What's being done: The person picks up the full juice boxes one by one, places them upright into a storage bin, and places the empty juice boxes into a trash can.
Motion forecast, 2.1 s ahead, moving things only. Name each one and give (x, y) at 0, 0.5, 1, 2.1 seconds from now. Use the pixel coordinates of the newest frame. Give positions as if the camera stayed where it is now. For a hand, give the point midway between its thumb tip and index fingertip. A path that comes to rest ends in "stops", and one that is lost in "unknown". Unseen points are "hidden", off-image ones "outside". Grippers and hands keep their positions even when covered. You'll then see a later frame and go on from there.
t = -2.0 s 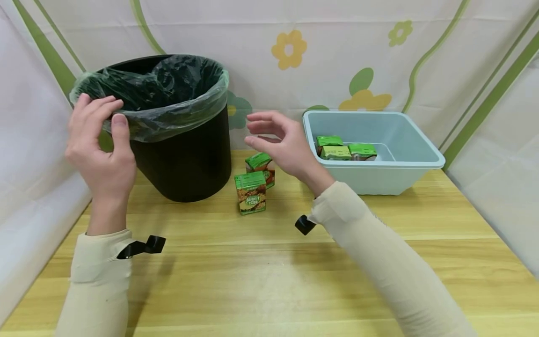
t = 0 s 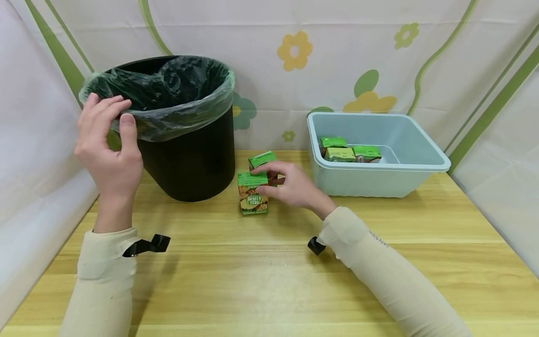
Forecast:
pineapple juice box: (253, 194) (252, 179) (252, 159) hidden
right hand: (253, 183) (258, 163) (263, 140) unknown

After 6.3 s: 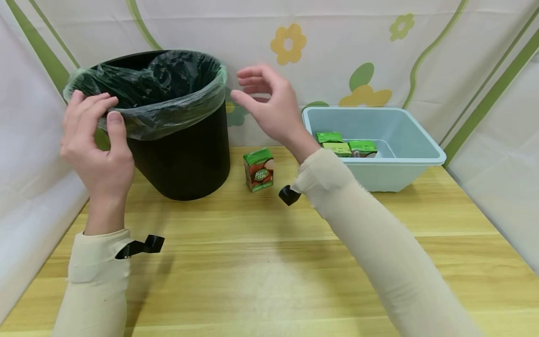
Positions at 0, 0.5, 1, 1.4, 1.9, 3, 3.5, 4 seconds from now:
red apple juice box: (259, 169) (259, 169) (259, 169) (260, 170) (256, 172) (250, 151) (246, 130) hidden
right hand: (233, 83) (251, 125) (253, 149) (254, 155) (255, 156) (257, 130) (258, 107) unknown

